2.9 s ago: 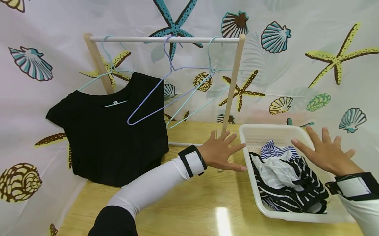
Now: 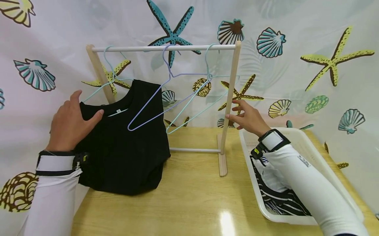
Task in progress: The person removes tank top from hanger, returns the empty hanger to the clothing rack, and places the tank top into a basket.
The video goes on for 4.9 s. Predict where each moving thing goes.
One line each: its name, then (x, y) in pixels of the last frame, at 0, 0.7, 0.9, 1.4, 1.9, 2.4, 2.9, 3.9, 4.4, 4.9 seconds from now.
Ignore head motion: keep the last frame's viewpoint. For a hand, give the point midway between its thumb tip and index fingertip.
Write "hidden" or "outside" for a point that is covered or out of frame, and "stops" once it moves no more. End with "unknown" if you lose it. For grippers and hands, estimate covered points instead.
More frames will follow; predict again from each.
black tank top: (121, 146) (126, 144) (128, 144) (130, 144) (131, 143) (129, 142) (124, 139) (110, 136) (111, 145) (113, 155)
light teal hanger: (117, 94) (122, 94) (125, 94) (127, 94) (127, 94) (121, 92) (116, 88) (78, 89) (81, 98) (84, 109)
left hand: (96, 102) (103, 102) (105, 101) (106, 99) (106, 98) (97, 95) (89, 90) (41, 103) unknown

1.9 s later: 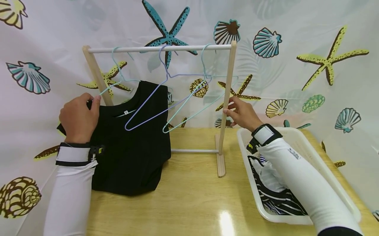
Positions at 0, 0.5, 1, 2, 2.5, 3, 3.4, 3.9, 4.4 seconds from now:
black tank top: (127, 146) (124, 145) (120, 141) (105, 139) (106, 148) (108, 158) (116, 169) (135, 185) (163, 181)
light teal hanger: (123, 96) (117, 94) (112, 89) (73, 91) (75, 100) (78, 111) (89, 127) (120, 144) (157, 146)
left hand: (101, 99) (93, 96) (84, 92) (35, 105) unknown

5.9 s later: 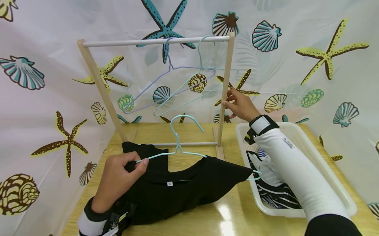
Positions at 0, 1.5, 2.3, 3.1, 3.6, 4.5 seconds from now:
light teal hanger: (179, 164) (176, 164) (176, 165) (179, 167) (179, 167) (171, 163)
right hand: (222, 101) (229, 135) (228, 163) (233, 166) (232, 166) (238, 160)

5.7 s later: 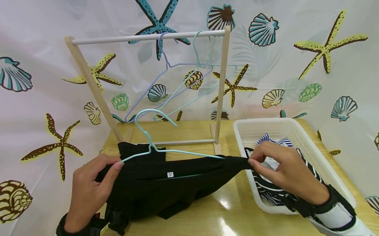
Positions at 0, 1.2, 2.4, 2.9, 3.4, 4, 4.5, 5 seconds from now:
light teal hanger: (157, 162) (153, 160) (144, 158) (143, 154) (154, 154) (156, 152) stops
left hand: (127, 160) (123, 159) (113, 157) (111, 156) (126, 153) (130, 151) stops
right hand: (249, 160) (254, 159) (258, 159) (257, 160) (247, 162) (233, 168) (227, 176) (223, 183)

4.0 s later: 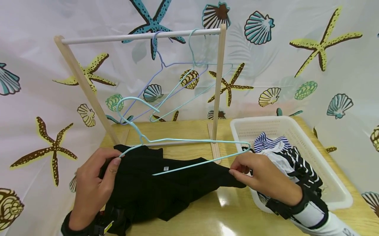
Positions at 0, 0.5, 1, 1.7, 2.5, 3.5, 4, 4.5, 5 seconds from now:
black tank top: (162, 187) (161, 188) (159, 190) (156, 191) (156, 190) (157, 190) (154, 192) stops
light teal hanger: (152, 154) (154, 155) (154, 156) (154, 156) (156, 158) (169, 163) (168, 165) (172, 165) (174, 162)
left hand: (125, 154) (128, 155) (128, 156) (127, 157) (131, 158) (145, 159) (145, 162) (144, 162) (142, 160)
right hand: (231, 169) (224, 177) (221, 185) (222, 176) (242, 148) (222, 158) (223, 167) (235, 168) (234, 166)

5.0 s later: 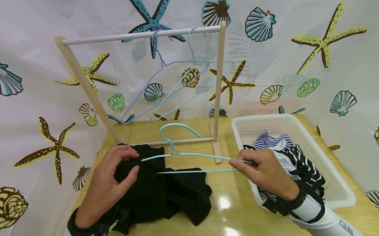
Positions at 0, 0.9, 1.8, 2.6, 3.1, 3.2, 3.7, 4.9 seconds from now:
light teal hanger: (175, 161) (179, 160) (198, 158) (217, 157) (226, 154) (226, 152) (227, 151) (224, 153)
left hand: (143, 159) (143, 163) (140, 165) (134, 164) (131, 163) (131, 163) (137, 164) (145, 177)
right hand: (235, 165) (239, 163) (255, 160) (274, 162) (280, 161) (281, 161) (282, 161) (280, 163)

